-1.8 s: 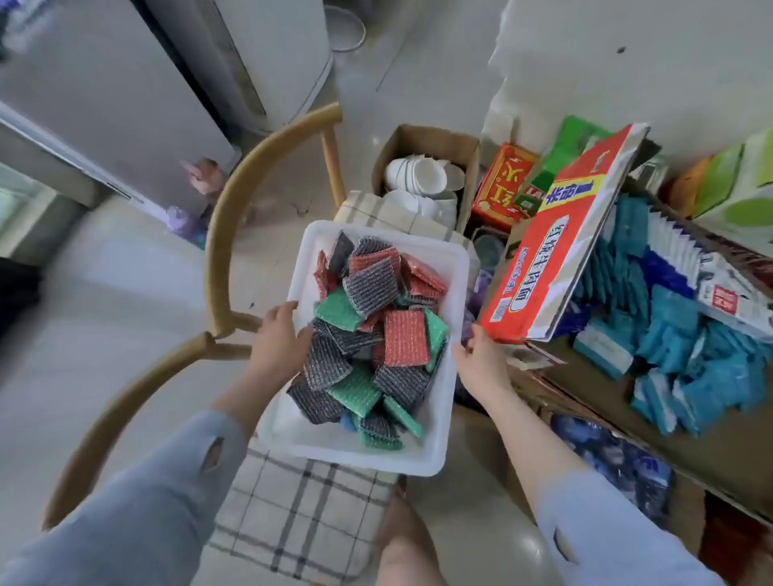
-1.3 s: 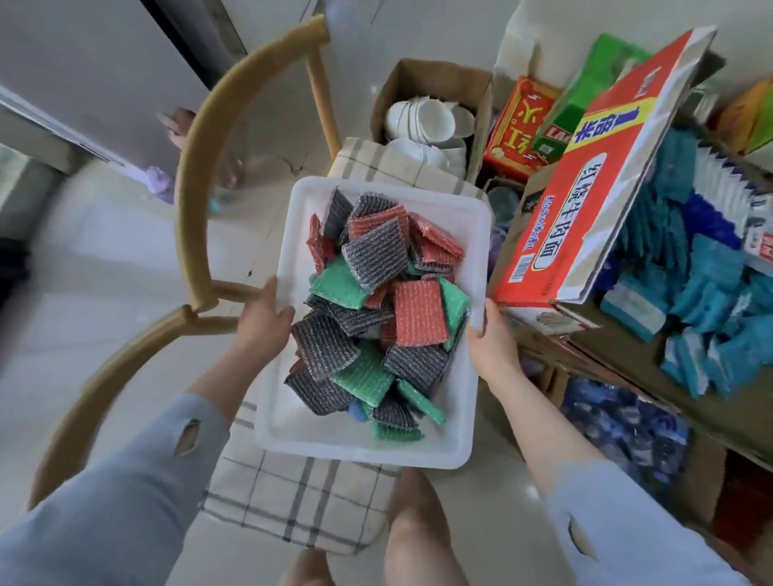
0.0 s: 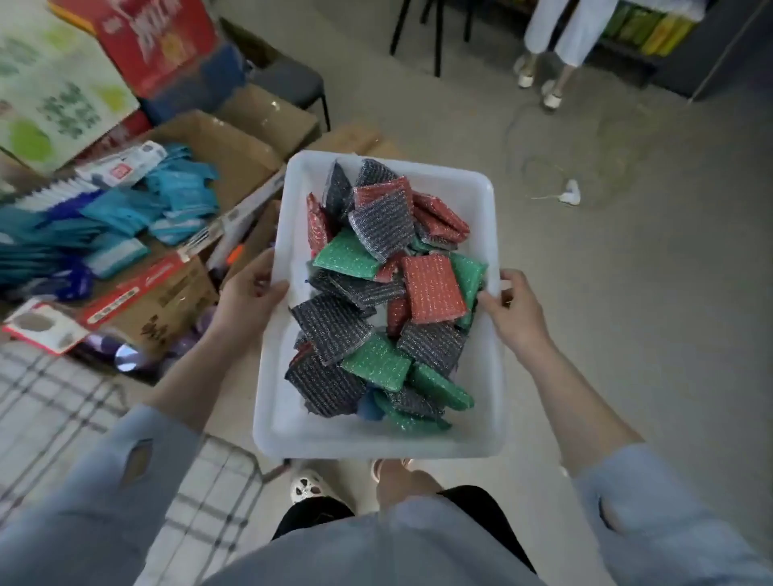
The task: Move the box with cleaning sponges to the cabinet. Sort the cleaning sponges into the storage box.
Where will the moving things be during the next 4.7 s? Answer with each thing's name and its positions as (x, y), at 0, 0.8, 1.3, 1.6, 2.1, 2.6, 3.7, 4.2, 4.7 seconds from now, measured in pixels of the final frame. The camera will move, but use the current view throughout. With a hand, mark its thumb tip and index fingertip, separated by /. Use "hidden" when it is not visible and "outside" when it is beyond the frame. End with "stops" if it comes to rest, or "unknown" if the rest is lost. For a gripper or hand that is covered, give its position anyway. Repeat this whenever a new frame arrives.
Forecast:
white plastic tub of sponges: (383, 307) outside outside outside outside outside outside stops
red scouring sponge: (442, 215) (442, 215) (442, 215) (442, 215) (442, 215) (442, 215) (442, 215) (442, 215) outside
grey scouring sponge: (383, 224) (383, 224) (383, 224) (383, 224) (383, 224) (383, 224) (383, 224) outside outside
green scouring sponge: (348, 255) (348, 255) (348, 255) (348, 255) (348, 255) (348, 255) (348, 255) (348, 255) outside
left hand: (283, 285)/(288, 250) (766, 254)/outside outside outside outside outside outside outside outside
right hand: (482, 290)/(495, 274) outside outside outside outside outside outside outside outside

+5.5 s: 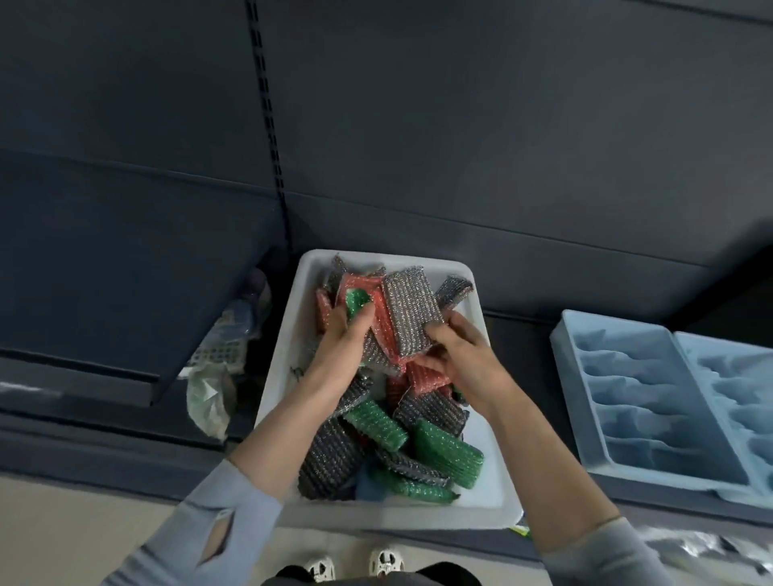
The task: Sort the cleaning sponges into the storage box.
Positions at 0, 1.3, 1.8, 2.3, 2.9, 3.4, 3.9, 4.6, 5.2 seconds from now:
grey scouring sponge: (411, 309) (771, 363) (641, 323) hidden hidden hidden hidden (715, 315) (715, 315)
red scouring sponge: (379, 312) (639, 352) (602, 335) (620, 330) (612, 326) (625, 324) (640, 322) stops
red scouring sponge: (360, 290) (604, 353) (570, 342) (583, 337) (569, 334) (585, 337) (618, 310) (572, 328) (569, 328)
grey scouring sponge: (376, 350) (594, 384) (553, 374) (582, 370) (573, 366) (594, 366) (593, 330) (551, 342) (563, 344)
green scouring sponge: (356, 301) (613, 345) (575, 329) (595, 326) (570, 332) (594, 331) (591, 316) (551, 327) (569, 329)
left hand: (375, 294)/(347, 291) (630, 352)/(575, 332) (585, 340)/(556, 329) (608, 333)/(563, 326) (569, 339)/(544, 330) (597, 339)/(563, 329) (572, 340)/(549, 324) (542, 353)/(516, 334) (579, 357)/(543, 341)
right hand: (420, 328)/(427, 318) (720, 363)/(720, 356) (612, 326)/(602, 315) (609, 326)/(607, 329) (611, 328)/(602, 315) (596, 327)/(588, 314) (633, 321)/(637, 292) (592, 325)/(582, 315) (592, 332)/(582, 319)

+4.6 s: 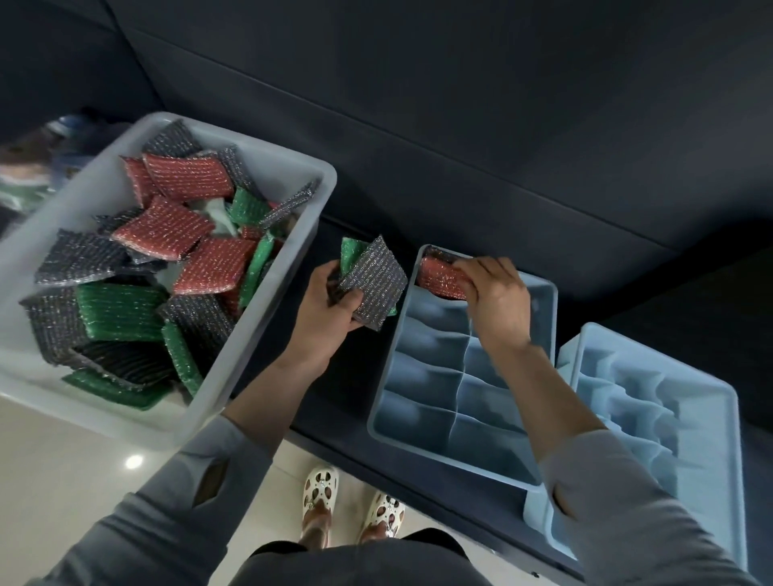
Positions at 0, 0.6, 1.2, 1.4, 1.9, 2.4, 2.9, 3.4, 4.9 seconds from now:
grey scouring sponge: (373, 283) (393, 290) (403, 293) (396, 279) (431, 288) (440, 309) (445, 308) hidden hidden
green scouring sponge: (355, 260) (386, 271) (396, 272) (391, 257) (411, 252) (378, 289) (399, 298) (441, 309) (431, 311)
left hand: (358, 292)/(343, 263) (407, 311)/(382, 283) (414, 323)/(398, 286) (410, 295)/(393, 269) (416, 274)/(428, 263) (375, 305)/(370, 297) (393, 312)/(386, 311) (396, 343)/(399, 321) (370, 332)/(372, 296)
right hand: (470, 283)/(460, 267) (465, 291)/(457, 271) (469, 315)/(463, 301) (440, 288)/(451, 271) (434, 303)/(432, 291) (459, 315)/(459, 297) (451, 293)/(460, 284) (475, 324)/(463, 303) (443, 295)/(448, 285)

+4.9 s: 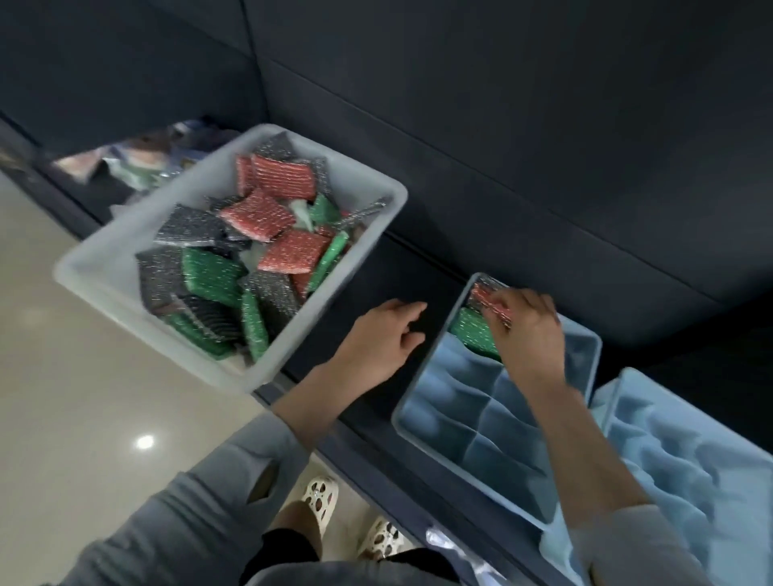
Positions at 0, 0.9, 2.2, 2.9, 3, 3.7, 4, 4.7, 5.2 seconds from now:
grey scouring sponge: hidden hidden hidden hidden hidden hidden hidden (209, 155) (273, 195)
grey scouring sponge: hidden hidden hidden hidden hidden hidden hidden (204, 135) (266, 203)
green scouring sponge: (324, 210) (324, 210) (325, 207) (266, 112) (275, 119) (200, 143) (180, 157) (198, 142) (246, 177)
red scouring sponge: (257, 215) (314, 201) (241, 167) (236, 157) (231, 157) (196, 106) (177, 119) (187, 121) (250, 151)
red scouring sponge: (284, 178) (285, 181) (244, 184) (240, 180) (235, 180) hidden hidden hidden hidden
pale green cloth: (300, 215) (300, 215) (300, 215) (293, 173) (292, 209) stops
left hand: (421, 332)/(427, 301) (251, 152)/(248, 147) (223, 153)/(225, 145) (216, 141)/(207, 136) (211, 144)/(201, 135) (194, 147)/(172, 122) (174, 161)/(148, 136) (192, 151)/(194, 141) (240, 189)/(234, 155)
right hand: (491, 314)/(497, 305) (310, 211)/(327, 212) (327, 214)/(339, 199) (271, 134)/(278, 106) (281, 135)/(289, 103) (216, 139)/(227, 135) (277, 238)/(271, 199) (210, 203)/(218, 173) (279, 219)/(296, 204)

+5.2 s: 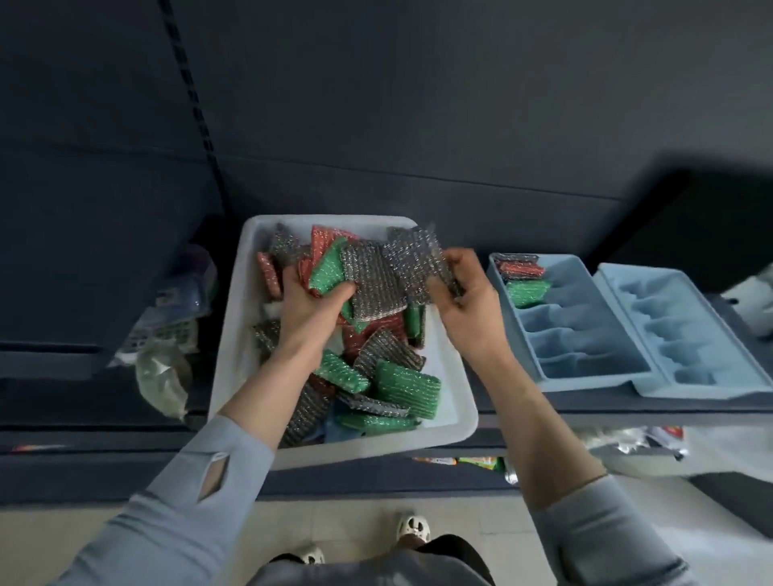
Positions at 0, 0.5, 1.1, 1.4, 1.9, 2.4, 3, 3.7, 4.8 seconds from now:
grey scouring sponge: (419, 263) (587, 285) (534, 290) (518, 293) (505, 301) (506, 297) (547, 286) stops
grey scouring sponge: (372, 279) (497, 253) (493, 254) (491, 257) (489, 260) (491, 262) (557, 253) (503, 309) (517, 303)
green scouring sponge: (330, 268) (580, 231) (573, 227) (569, 227) (576, 232) (572, 232) (585, 242) (575, 254) (613, 267)
red scouring sponge: (330, 243) (491, 217) (484, 222) (482, 227) (480, 231) (482, 231) (491, 231) (481, 242) (504, 250)
left hand: (357, 278)/(297, 256) (499, 252)/(462, 236) (494, 256)/(457, 243) (491, 258)/(458, 247) (490, 263)/(462, 252) (491, 264)/(462, 253) (500, 262)/(458, 253) (490, 274)/(448, 266) (504, 282)/(479, 271)
right hand: (432, 279)/(438, 261) (603, 295)/(602, 289) (557, 295)/(548, 281) (548, 311)/(537, 293) (529, 313)/(520, 299) (548, 314)/(540, 306) (572, 254)/(581, 259) (538, 317)/(527, 297) (549, 309)/(551, 300)

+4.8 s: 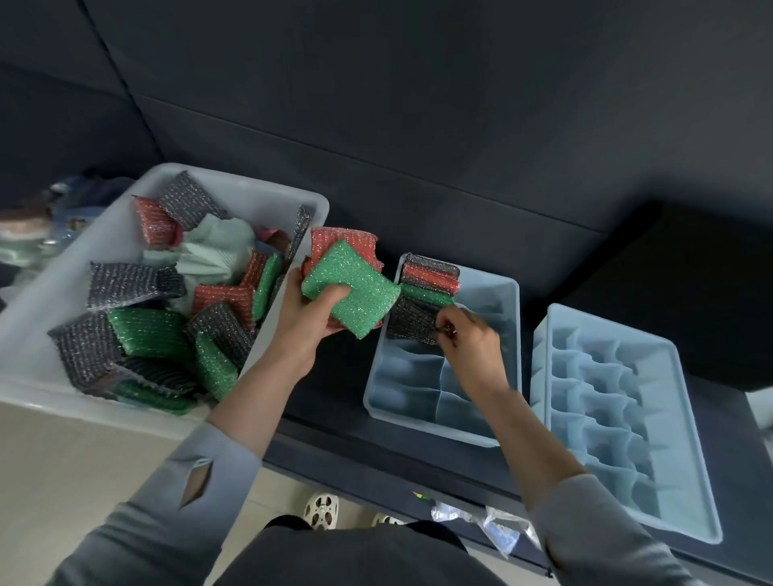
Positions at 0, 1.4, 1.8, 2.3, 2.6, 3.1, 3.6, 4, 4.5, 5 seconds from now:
green scouring sponge: (351, 288) (416, 332) (399, 336) stops
red scouring sponge: (343, 246) (335, 280) (340, 287) (383, 295) (428, 312) (397, 353) (395, 360) (395, 360) (395, 360) hidden
red scouring sponge: hidden (338, 305) (343, 310) (368, 311) (351, 302) (342, 301) (366, 307) (427, 331) (392, 361) hidden
red scouring sponge: hidden hidden hidden (349, 290) (348, 271) (338, 269) (368, 339) (356, 296) (344, 309) (415, 348)
left hand: (347, 285)/(328, 267) (335, 283)/(318, 271) (340, 289)/(324, 279) (358, 282)/(364, 280) (343, 301)/(336, 282) (332, 301)/(324, 281) (351, 310)/(347, 293) (347, 306)/(339, 288) (333, 317)/(327, 303) (381, 374)/(372, 339)
right hand: (442, 338)/(441, 327) (441, 335)/(435, 320) (436, 351)/(426, 343) (393, 305)/(401, 302) (443, 320)/(450, 307) (428, 358)/(417, 346) (413, 302)/(415, 280) (438, 326)/(441, 322) (410, 371)/(397, 347) (435, 349)/(438, 327)

